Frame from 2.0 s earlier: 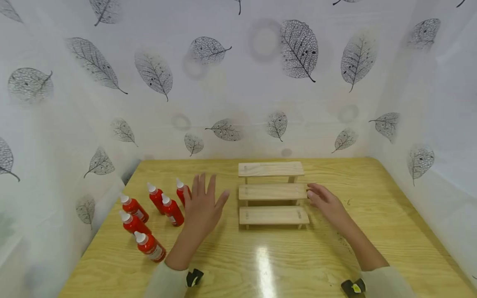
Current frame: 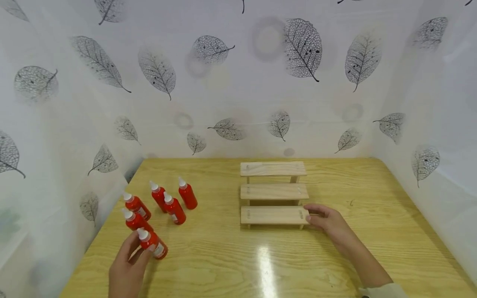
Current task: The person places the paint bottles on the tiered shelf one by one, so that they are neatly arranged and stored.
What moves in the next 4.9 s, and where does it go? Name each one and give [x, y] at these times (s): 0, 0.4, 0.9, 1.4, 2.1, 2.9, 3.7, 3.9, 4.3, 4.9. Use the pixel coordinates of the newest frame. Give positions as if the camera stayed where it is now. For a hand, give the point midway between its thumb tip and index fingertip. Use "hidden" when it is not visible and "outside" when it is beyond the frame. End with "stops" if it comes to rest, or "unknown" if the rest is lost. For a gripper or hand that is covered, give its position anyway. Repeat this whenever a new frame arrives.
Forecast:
red paint bottle: [154, 244] [164, 235] [200, 210] [242, 182] [282, 157] [286, 154] stops
left hand: [146, 235] [156, 225] [196, 200] [241, 171] [285, 144] [281, 145] [207, 184] [181, 196] [135, 210] [127, 216]

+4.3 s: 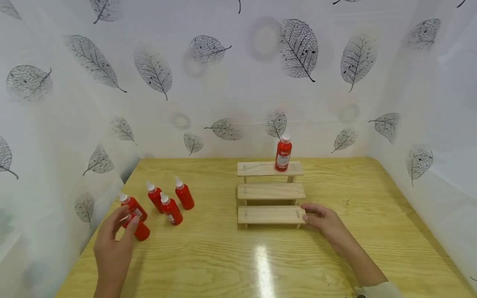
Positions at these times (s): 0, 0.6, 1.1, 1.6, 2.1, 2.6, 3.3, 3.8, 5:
red paint bottle: [137, 228] [135, 225] [136, 224] [143, 212] [195, 189] [241, 168] [261, 156] stops
left hand: [132, 211] [123, 217] [126, 215] [132, 204] [190, 181] [240, 157] [262, 143] [260, 143] [183, 186]

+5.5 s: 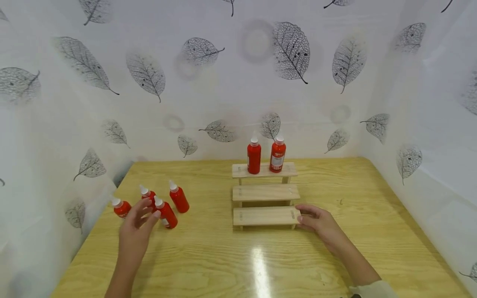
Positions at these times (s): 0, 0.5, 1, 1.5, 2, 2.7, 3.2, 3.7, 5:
red paint bottle: [166, 214] [167, 213] [167, 213] [181, 209] [216, 202] [255, 190] [280, 182] stops
left hand: [154, 205] [160, 205] [161, 204] [174, 199] [212, 192] [256, 180] [284, 172] [283, 169] [204, 187]

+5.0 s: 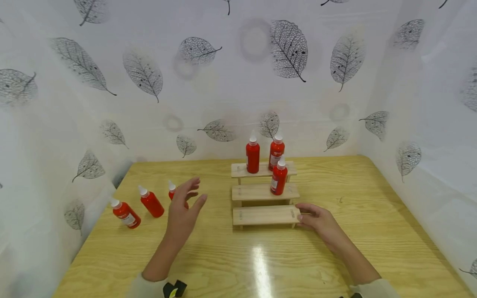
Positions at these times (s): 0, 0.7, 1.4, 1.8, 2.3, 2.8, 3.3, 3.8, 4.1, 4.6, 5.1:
red paint bottle: [174, 194] [178, 199] [180, 197] [184, 194] [209, 185] [241, 180] [255, 181] stops
left hand: [203, 187] [170, 190] [177, 188] [181, 185] [206, 175] [240, 170] [255, 170] [256, 169] [255, 169] [234, 175] [163, 191]

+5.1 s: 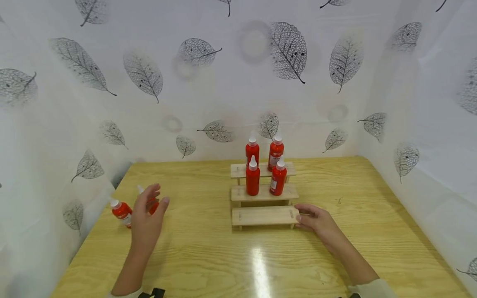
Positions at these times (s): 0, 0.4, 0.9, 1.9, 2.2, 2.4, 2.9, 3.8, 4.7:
red paint bottle: [123, 213] [123, 213] [126, 215] [132, 210] [158, 206] [182, 205] [234, 205] [280, 203] [282, 202]
left hand: [163, 191] [112, 200] [114, 205] [121, 201] [150, 198] [176, 197] [233, 198] [283, 196] [274, 198]

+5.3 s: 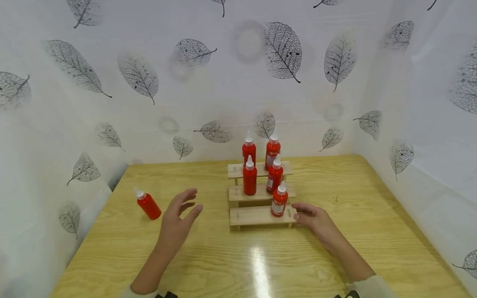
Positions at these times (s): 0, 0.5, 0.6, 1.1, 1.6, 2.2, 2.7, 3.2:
red paint bottle: [148, 204] [148, 204] [148, 204] [149, 205] [153, 204] [180, 198] [216, 200] [247, 207]
left hand: [199, 199] [144, 198] [140, 197] [140, 196] [144, 195] [172, 189] [214, 192] [247, 197]

